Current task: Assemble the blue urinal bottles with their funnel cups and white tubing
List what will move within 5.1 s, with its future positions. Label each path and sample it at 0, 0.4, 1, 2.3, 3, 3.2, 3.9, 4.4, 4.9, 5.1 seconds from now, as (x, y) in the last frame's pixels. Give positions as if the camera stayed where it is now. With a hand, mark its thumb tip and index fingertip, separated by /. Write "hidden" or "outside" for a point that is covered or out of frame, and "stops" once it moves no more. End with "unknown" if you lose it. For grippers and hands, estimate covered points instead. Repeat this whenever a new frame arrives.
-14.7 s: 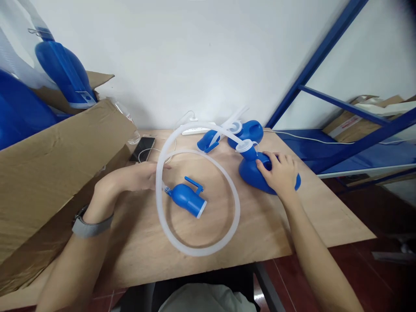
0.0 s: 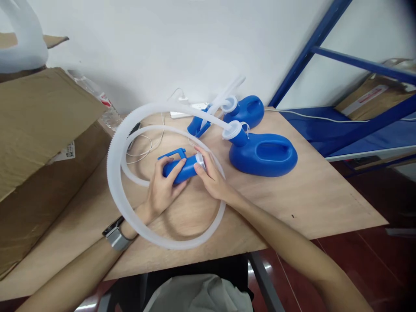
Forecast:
blue funnel cup with handle: (181, 169) (187, 175) (186, 175) (192, 184) (189, 188) stops
white corrugated tubing: (179, 245) (178, 246) (180, 249) (181, 246) (184, 245) (184, 245) (183, 243) (183, 240) (190, 236) (188, 234)
white funnel cap with tether: (200, 161) (203, 166) (201, 168) (210, 187) (206, 193) stops
left hand: (185, 177)/(184, 160) (191, 183)/(189, 162) (187, 181)/(189, 166) (191, 186)/(190, 164) (195, 190)/(191, 166) (195, 190)/(191, 169) (192, 186)/(193, 168) (194, 187)/(197, 171) (195, 190)/(191, 166) (194, 190)/(192, 168)
right hand: (195, 163)/(190, 147) (196, 164)/(195, 162) (195, 170)/(188, 151) (194, 171)/(196, 167) (191, 177)/(194, 174) (192, 177)/(195, 171) (191, 176)/(193, 171) stops

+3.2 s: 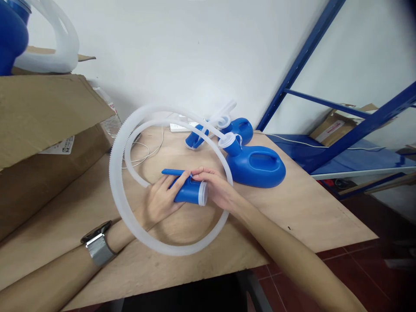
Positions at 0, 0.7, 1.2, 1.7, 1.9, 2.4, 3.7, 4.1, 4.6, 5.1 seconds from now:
white corrugated tubing: (177, 250) (177, 251) (177, 248) (185, 239) (183, 239) (184, 239) (183, 238) (185, 237) (186, 240) (187, 241)
left hand: (191, 194)/(189, 171) (188, 191)/(191, 171) (189, 193)/(195, 175) (191, 194)/(189, 169) (190, 194)/(190, 170) (188, 194)/(191, 174) (190, 195)/(191, 175) (190, 197)/(191, 175) (190, 198)/(189, 178) (190, 202)/(189, 177)
right hand: (191, 177)/(192, 173) (189, 176)/(191, 174) (188, 176)/(191, 174) (189, 175)/(190, 173) (189, 177)/(189, 174) (187, 178)/(189, 177) (190, 181)/(190, 175) (189, 184)/(188, 180) (187, 183)/(186, 180) (185, 183)/(192, 187)

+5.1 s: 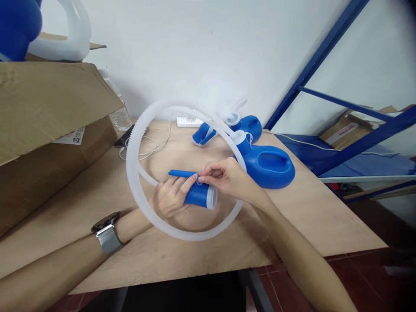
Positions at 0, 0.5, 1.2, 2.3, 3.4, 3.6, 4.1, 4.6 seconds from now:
blue funnel cup with handle: (195, 193) (193, 182) (190, 169) (189, 171) (191, 171) (193, 171) (195, 170) (189, 169)
white corrugated tubing: (194, 237) (194, 237) (187, 240) (185, 241) (188, 239) (190, 240) (190, 241) (188, 246)
white funnel cap with tether: (212, 198) (209, 186) (213, 166) (213, 166) (215, 164) (217, 164) (217, 164) (207, 166)
left hand: (198, 199)/(197, 173) (196, 187)/(190, 166) (183, 176)/(177, 153) (183, 181)/(178, 159) (183, 180)/(176, 158) (188, 179)/(176, 159) (190, 177)/(182, 157) (180, 175)/(186, 157)
right hand: (194, 179)/(200, 183) (200, 168)/(197, 167) (199, 173)/(199, 152) (203, 165)/(205, 147) (207, 161)/(205, 153) (209, 159)/(205, 155) (212, 155)/(206, 154) (202, 164)/(199, 150)

